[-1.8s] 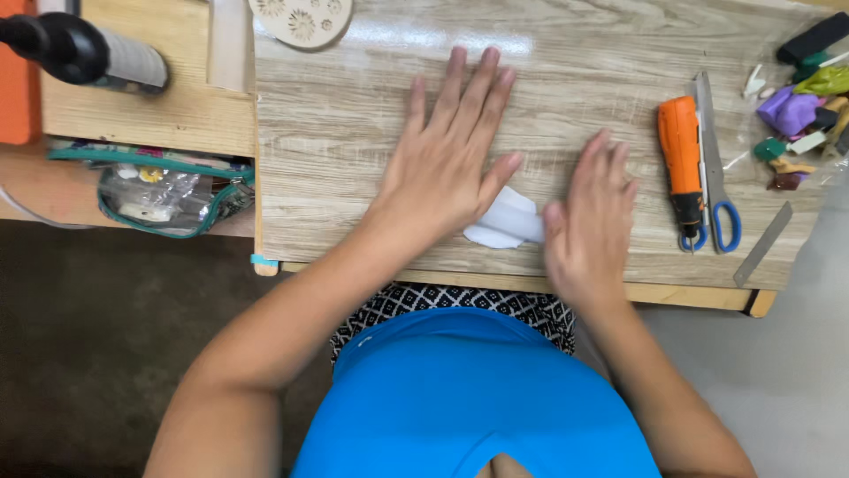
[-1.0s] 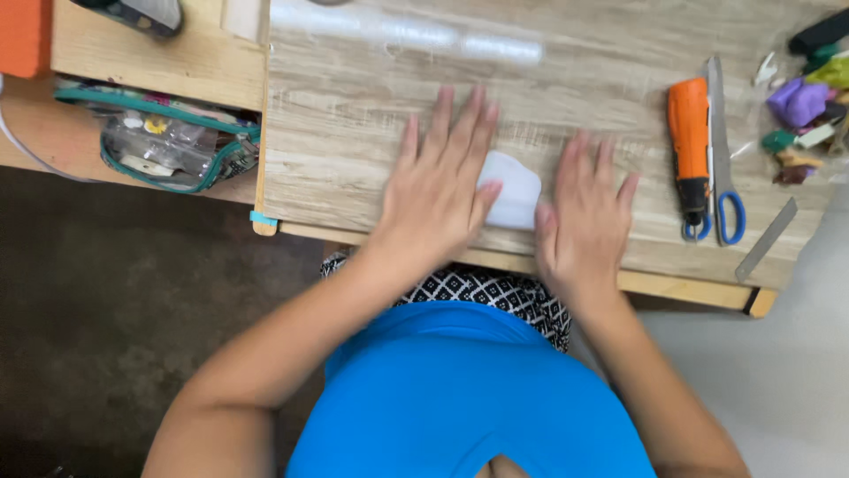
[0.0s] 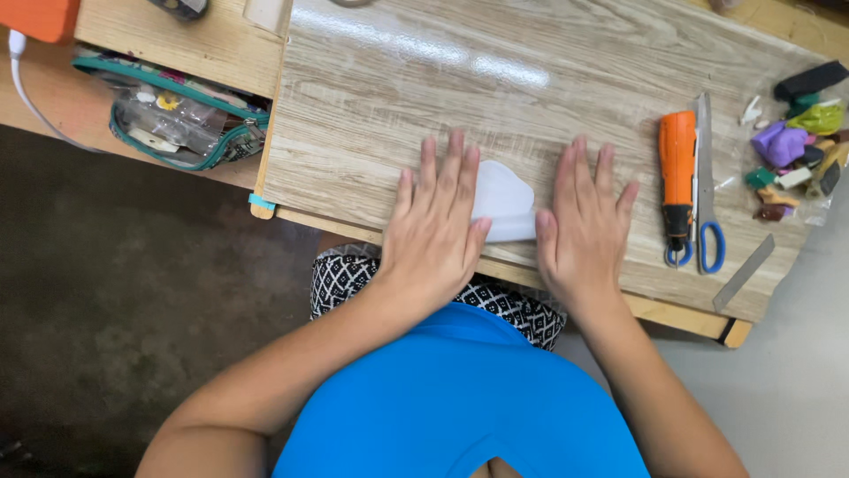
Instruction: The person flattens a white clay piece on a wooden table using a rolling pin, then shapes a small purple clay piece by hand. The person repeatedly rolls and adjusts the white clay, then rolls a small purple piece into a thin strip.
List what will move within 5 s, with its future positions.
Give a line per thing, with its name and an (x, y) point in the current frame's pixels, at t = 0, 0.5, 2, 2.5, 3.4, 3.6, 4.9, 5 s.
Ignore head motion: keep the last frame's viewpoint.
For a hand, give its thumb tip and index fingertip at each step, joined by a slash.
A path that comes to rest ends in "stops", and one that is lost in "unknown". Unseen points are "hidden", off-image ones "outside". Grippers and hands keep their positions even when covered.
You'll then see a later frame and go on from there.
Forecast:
translucent white rolling pin: (486, 230) (494, 222) (474, 210) (484, 193) (486, 176) (484, 178) (478, 226) (474, 236)
left hand: (488, 217)/(471, 146) (482, 210)/(447, 147) (510, 181)/(512, 98) (522, 147)/(520, 69) (530, 107)/(513, 25) (523, 103)/(496, 21) (488, 213)/(491, 145) (479, 241)/(488, 174)
right hand: (542, 210)/(571, 149) (528, 186)/(534, 118) (535, 213)/(580, 165) (549, 182)/(595, 135) (551, 145)/(603, 91) (553, 141)/(608, 84) (525, 235)/(551, 176) (502, 259)/(528, 211)

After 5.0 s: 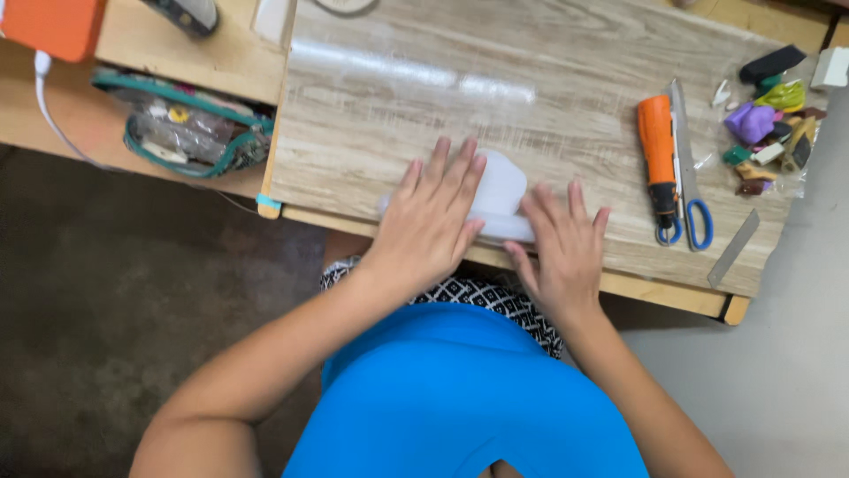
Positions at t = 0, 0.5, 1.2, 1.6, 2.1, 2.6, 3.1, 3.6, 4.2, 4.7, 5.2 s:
translucent white rolling pin: (475, 220) (595, 172) (603, 111) (595, 112) (589, 112) (587, 111) (585, 111) (536, 148) (496, 206) (506, 158) (500, 197)
flat white clay piece: (491, 187) (491, 187) (495, 186) (497, 188) (501, 195) (497, 207) (502, 225) (495, 191) stops
left hand: (479, 222)/(484, 157) (475, 159)/(478, 145) (484, 156)/(479, 149) (492, 155)/(488, 147) (502, 176)/(503, 171) (507, 209)/(506, 203) (508, 198)/(512, 190) (435, 243)/(445, 163) (458, 179)/(450, 123) (475, 83)/(451, 12) (469, 160)/(447, 97)
right hand: (502, 243)/(525, 196) (604, 231)/(627, 205) (608, 175)/(611, 167) (606, 174)/(611, 165) (603, 173)/(609, 164) (601, 174)/(607, 164) (600, 174)/(608, 162) (555, 202)/(585, 178) (546, 211)/(551, 161) (582, 89)/(622, 30) (559, 177)/(592, 120)

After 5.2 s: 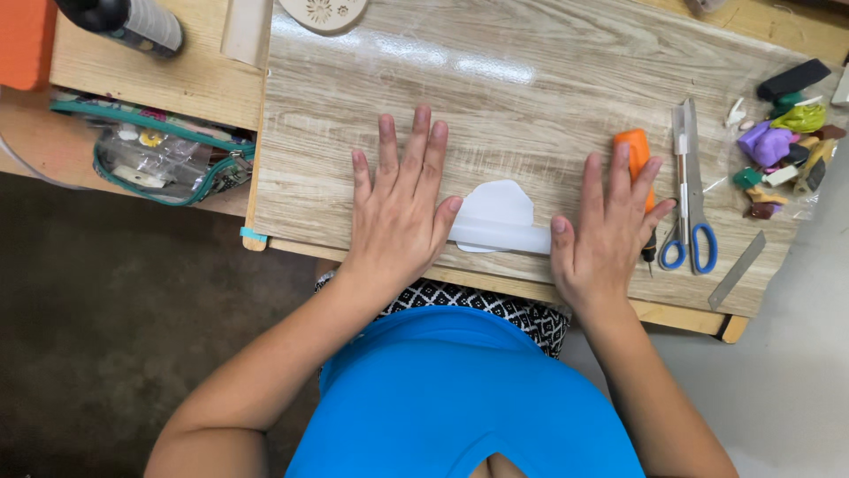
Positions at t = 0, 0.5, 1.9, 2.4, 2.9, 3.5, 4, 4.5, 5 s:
translucent white rolling pin: (496, 236) (491, 232) (502, 184) (502, 165) (493, 231) (489, 254) (488, 242) (489, 209) (492, 200)
left hand: (463, 196)/(439, 129) (453, 194)/(431, 127) (482, 111)/(439, 29) (492, 70)/outside (456, 171)/(434, 99) (453, 203)/(430, 130) (451, 183)/(417, 113) (475, 106)/(423, 28) (477, 86)/(427, 3)
right hand: (559, 216)/(596, 155) (566, 200)/(591, 144) (552, 111)/(603, 39) (558, 77)/(625, 1) (547, 208)/(568, 144) (536, 227)/(565, 162) (534, 207)/(564, 138) (539, 120)/(595, 47) (544, 99)/(606, 23)

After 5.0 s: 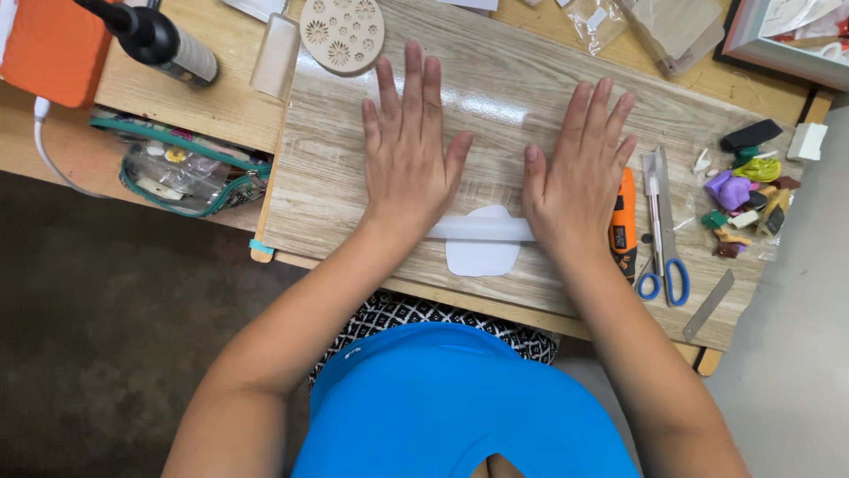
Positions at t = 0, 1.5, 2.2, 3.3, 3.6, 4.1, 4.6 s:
translucent white rolling pin: (483, 230) (484, 249) (524, 285) (657, 221) stops
left hand: (472, 131)/(433, 61) (460, 228)/(442, 165) (478, 281)/(485, 225) (625, 289)/(662, 249) (617, 287)/(653, 247) (487, 215)/(497, 203) (502, 209)/(505, 202)
right hand: (530, 145)/(583, 85) (515, 246)/(558, 189) (565, 321)/(586, 305) (668, 279)/(694, 256) (656, 285)/(671, 266) (534, 245)/(537, 228) (520, 236)/(523, 224)

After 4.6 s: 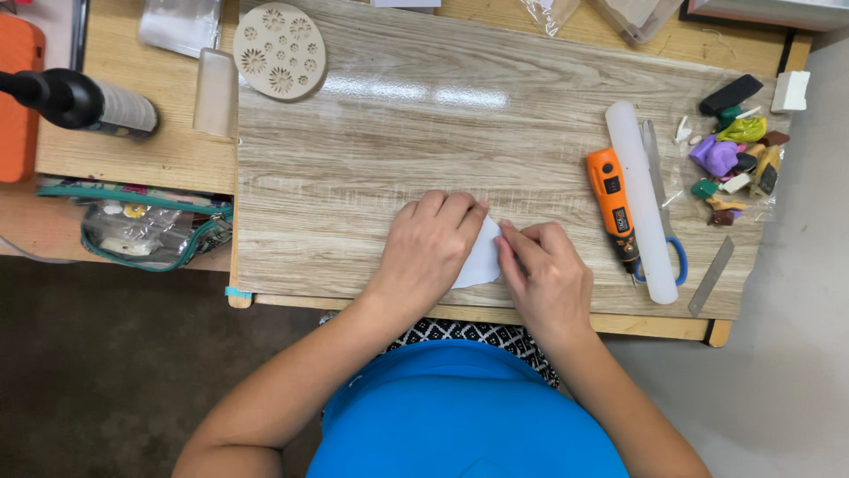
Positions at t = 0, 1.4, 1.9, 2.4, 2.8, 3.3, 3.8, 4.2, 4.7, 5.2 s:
translucent white rolling pin: (642, 202) (642, 202) (642, 202) (642, 202) (642, 202) (642, 202) (642, 202) (642, 202) (652, 187) (718, 187)
flat white clay piece: (470, 251) (468, 269) (468, 273) (454, 301) (508, 322) (473, 253) (471, 248) (471, 240) stops
orange rotary tool: (613, 208) (613, 208) (613, 208) (613, 208) (613, 208) (613, 208) (613, 208) (613, 208) (613, 208) (657, 186)
thin silver craft knife: (637, 181) (637, 181) (637, 181) (637, 181) (637, 181) (637, 181) (637, 181) (637, 181) (637, 181) (664, 182)
left hand: (476, 219)/(479, 211) (479, 252)/(476, 247) (470, 287)/(470, 281) (464, 322)/(462, 315) (522, 351)/(529, 343) (437, 251)/(438, 224) (448, 229)/(452, 207) (536, 251)/(547, 233) (622, 250)/(648, 217) (651, 236)/(693, 192)
right hand: (502, 243)/(502, 229) (492, 263)/(494, 257) (493, 289)/(494, 282) (459, 334)/(475, 283) (524, 260)/(461, 288) (542, 260)/(504, 236) (548, 272)/(516, 246) (633, 246)/(636, 230) (654, 241)/(675, 221) (708, 251)/(732, 232)

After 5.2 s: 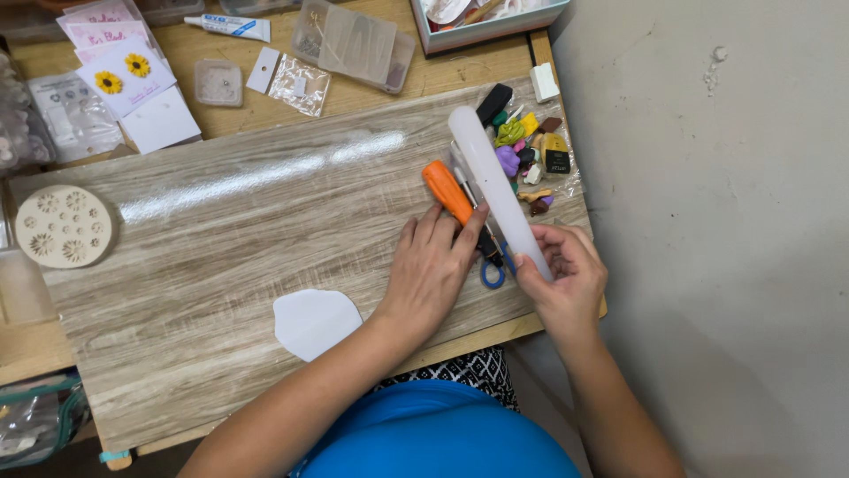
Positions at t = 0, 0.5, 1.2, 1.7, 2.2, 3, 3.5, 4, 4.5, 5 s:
translucent white rolling pin: (501, 197) (423, 253) (311, 361) (301, 343) (281, 303) (306, 337) (316, 327) (313, 314) (290, 320) (282, 310)
left hand: (475, 256)/(484, 208) (396, 321)/(404, 299) (264, 368)/(237, 325) (246, 322)/(202, 283) (206, 242)/(132, 209) (267, 304)/(211, 263) (270, 287)/(216, 242) (252, 273)/(196, 233) (223, 282)/(145, 259) (215, 270)/(149, 235)
right hand: (519, 254)/(531, 231) (460, 293)/(467, 266) (357, 352)/(343, 316) (348, 308)/(341, 251) (318, 226)/(328, 168) (357, 309)/(358, 252) (360, 286)/(364, 225) (349, 252)/(345, 194) (311, 244)/(308, 180) (304, 232)/(303, 169)

